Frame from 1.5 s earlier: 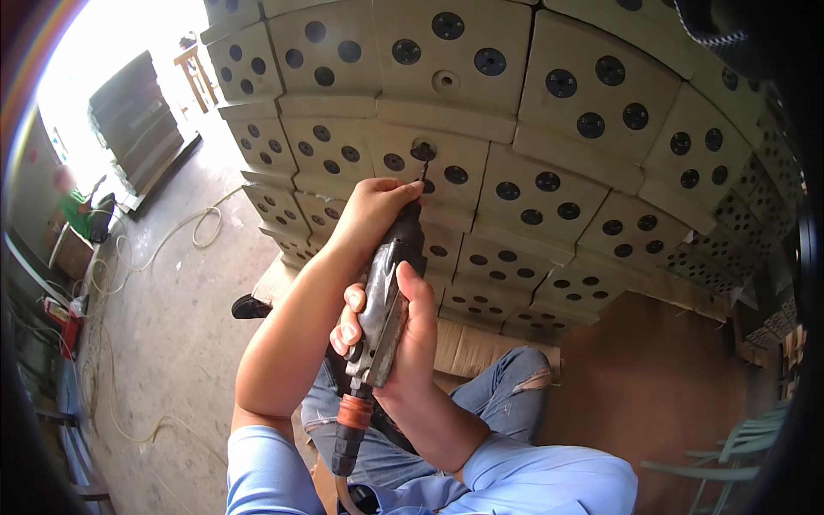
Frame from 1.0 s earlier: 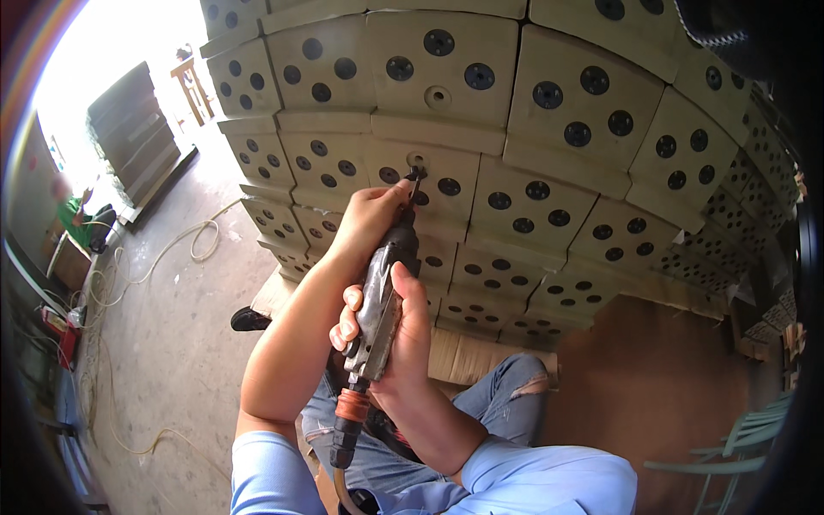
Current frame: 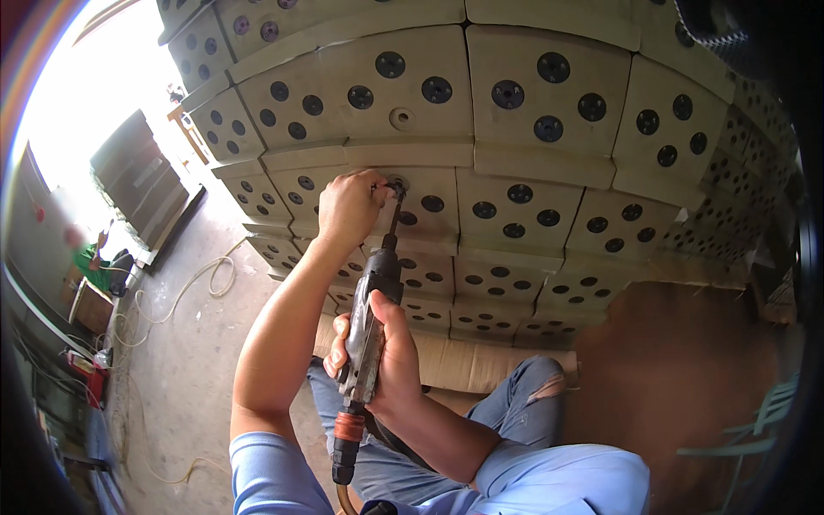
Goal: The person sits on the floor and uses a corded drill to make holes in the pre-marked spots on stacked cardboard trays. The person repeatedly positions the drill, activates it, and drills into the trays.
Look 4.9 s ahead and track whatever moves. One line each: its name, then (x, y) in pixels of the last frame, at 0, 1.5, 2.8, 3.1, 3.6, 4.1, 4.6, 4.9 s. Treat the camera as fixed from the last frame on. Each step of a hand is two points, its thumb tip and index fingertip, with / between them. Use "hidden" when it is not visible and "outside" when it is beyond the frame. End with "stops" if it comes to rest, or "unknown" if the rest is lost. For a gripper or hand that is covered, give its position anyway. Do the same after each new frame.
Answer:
black and gray pneumatic drill with orange coupling: (369, 322) (373, 313) (372, 310) (372, 315) (441, 386) (447, 396) (450, 404) (449, 391)
left hand: (386, 191)/(379, 184) (390, 178)/(377, 181) (392, 179)/(376, 182) (360, 190)/(358, 189) (357, 256)/(362, 260) (367, 294)/(376, 304) (377, 314)/(368, 326) (385, 284)/(387, 293)
right hand: (386, 292)/(347, 325) (382, 284)/(353, 307) (372, 286)/(363, 294) (388, 277)/(353, 312) (429, 401)/(429, 379) (443, 421)/(438, 398) (443, 428)/(440, 401) (449, 410)/(438, 391)

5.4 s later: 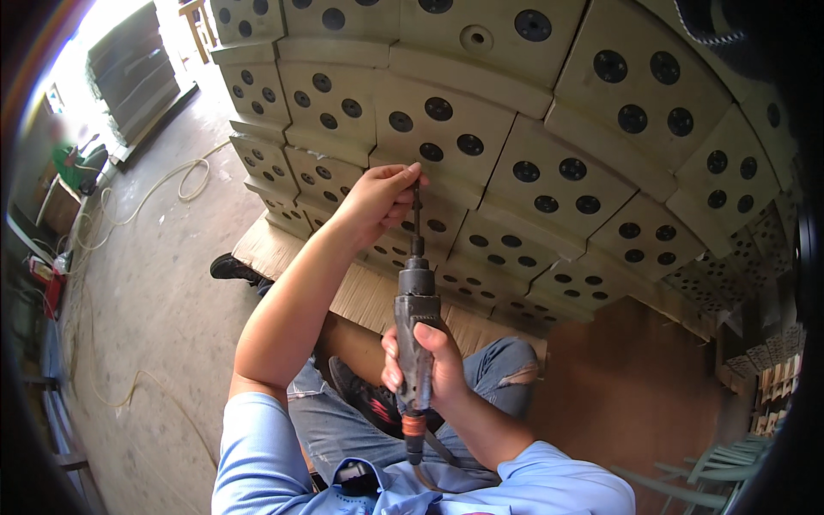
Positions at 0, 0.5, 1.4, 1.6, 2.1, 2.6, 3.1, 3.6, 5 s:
black and gray pneumatic drill with orange coupling: (416, 324) (385, 304) (367, 290) (361, 287) (349, 271) (352, 260) (352, 258) (405, 292) (456, 345)
left hand: (415, 165)/(423, 185) (424, 152)/(430, 176) (330, 173)/(360, 188) (289, 215)/(328, 229) (275, 205)/(296, 210) (291, 242)/(302, 247) (295, 256)/(301, 255) (328, 192)/(341, 203) (439, 162)/(445, 181)
right hand: (427, 325)/(393, 340) (389, 295)/(364, 304) (383, 277)/(344, 299) (376, 268)/(329, 297) (366, 243)/(331, 267) (368, 236)/(333, 256) (362, 235)/(344, 244) (401, 283)/(395, 284) (483, 349)/(432, 362)

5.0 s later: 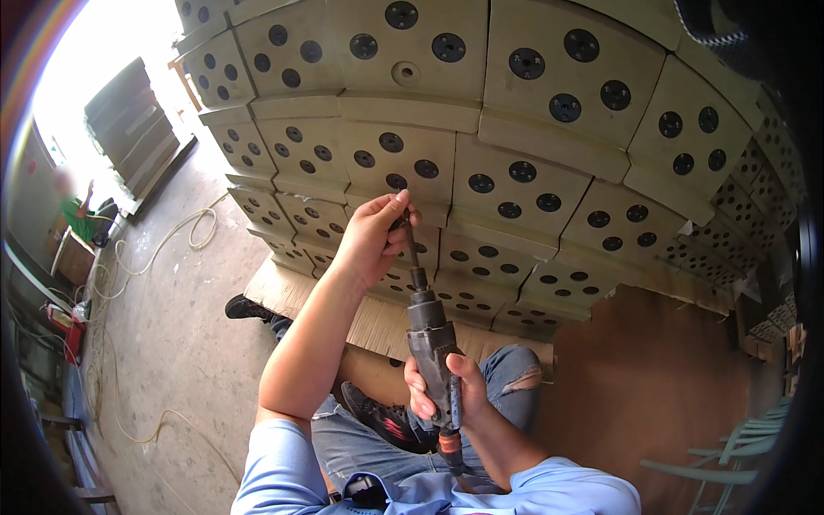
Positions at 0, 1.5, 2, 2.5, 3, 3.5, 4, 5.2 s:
black and gray pneumatic drill with orange coupling: (434, 354) (374, 317) (371, 311) (378, 299) (387, 293) (400, 301) (391, 296) (418, 405)
left hand: (400, 191)/(408, 206) (332, 260)/(346, 265) (323, 324)/(332, 324) (362, 344)/(371, 343) (376, 360)/(382, 357) (392, 365)/(398, 363) (387, 362)/(393, 362) (361, 346)/(371, 350)
right hand: (458, 355)/(415, 372) (391, 296)/(357, 293) (384, 288)/(357, 288) (389, 276)/(368, 277) (427, 270)/(379, 267) (453, 271)/(372, 266) (444, 273)/(372, 267) (410, 423)/(406, 398)

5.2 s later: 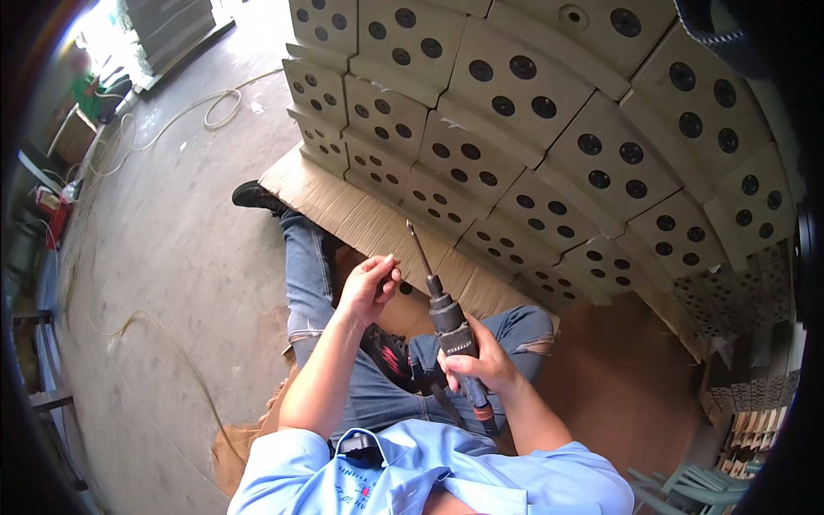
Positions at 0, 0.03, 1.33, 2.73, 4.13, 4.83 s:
black and gray pneumatic drill with orange coupling: (456, 340) (454, 343) (434, 357) (475, 233) (475, 196) (449, 326)
left hand: (387, 260)/(396, 266) (385, 256)/(393, 262) (369, 253)/(371, 261) (528, 103)/(531, 119) (395, 220)/(406, 217) (395, 168)/(401, 173)
right hand: (447, 358)/(441, 329) (445, 364)/(441, 335) (428, 378)/(424, 352) (496, 219)/(446, 228) (504, 173)/(455, 184) (439, 342)/(435, 312)

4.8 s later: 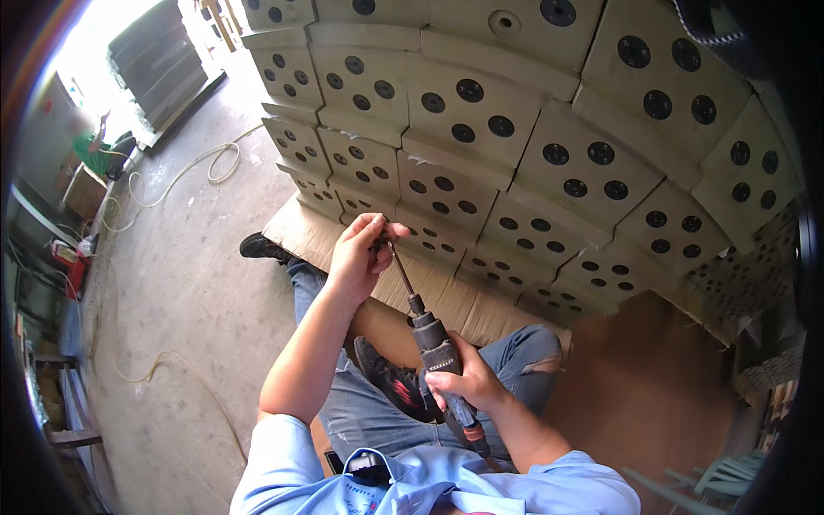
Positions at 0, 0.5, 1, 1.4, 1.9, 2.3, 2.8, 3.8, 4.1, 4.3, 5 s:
black and gray pneumatic drill with orange coupling: (440, 362) (440, 363) (441, 359) (444, 328) (419, 260) (412, 254) (388, 241) (375, 206) stops
left hand: (376, 216)/(383, 220) (383, 215)/(385, 221) (390, 214)/(397, 216) (416, 153)/(422, 155) (450, 98)/(452, 111) (452, 93)/(454, 105) (420, 114)/(424, 125) (366, 161)/(373, 171) (372, 171)/(375, 171) (369, 174)/(374, 171) (353, 172)/(365, 187)
right hand: (430, 378)/(427, 349) (430, 382)/(427, 355) (434, 373)/(427, 349) (450, 332)/(423, 322) (436, 243)/(393, 266) (430, 232)/(388, 256) (422, 200)/(367, 201) (398, 167)/(365, 182) (405, 167)/(365, 186) (398, 169)/(363, 188) (393, 167)/(371, 188)

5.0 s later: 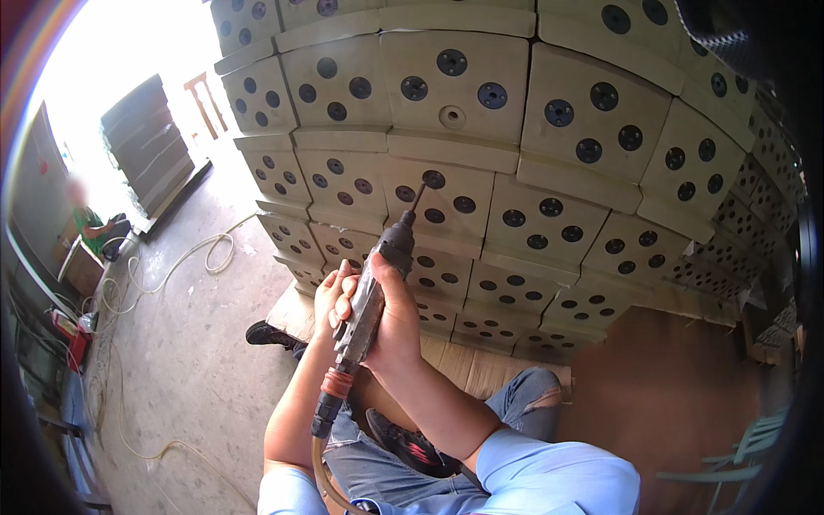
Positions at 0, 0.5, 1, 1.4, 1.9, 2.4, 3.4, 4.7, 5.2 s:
black and gray pneumatic drill with orange coupling: (372, 288) (370, 290) (409, 349) (438, 359) (440, 341) (427, 332) (380, 305) (377, 292) (379, 286)
left hand: (345, 262)/(356, 274) (343, 256)/(351, 267) (359, 218)/(367, 230) (393, 210)/(397, 227) (432, 184)/(440, 204) (433, 185)/(445, 202) (288, 274)/(314, 275) (286, 263)/(313, 256) (293, 254)/(318, 248)
right hand: (378, 260)/(364, 278) (389, 255)/(362, 275) (403, 337)/(392, 337) (431, 368)/(422, 350) (456, 327)/(416, 334) (444, 314)/(404, 338) (392, 282)/(361, 290) (395, 256)/(367, 271) (394, 250)/(374, 266)

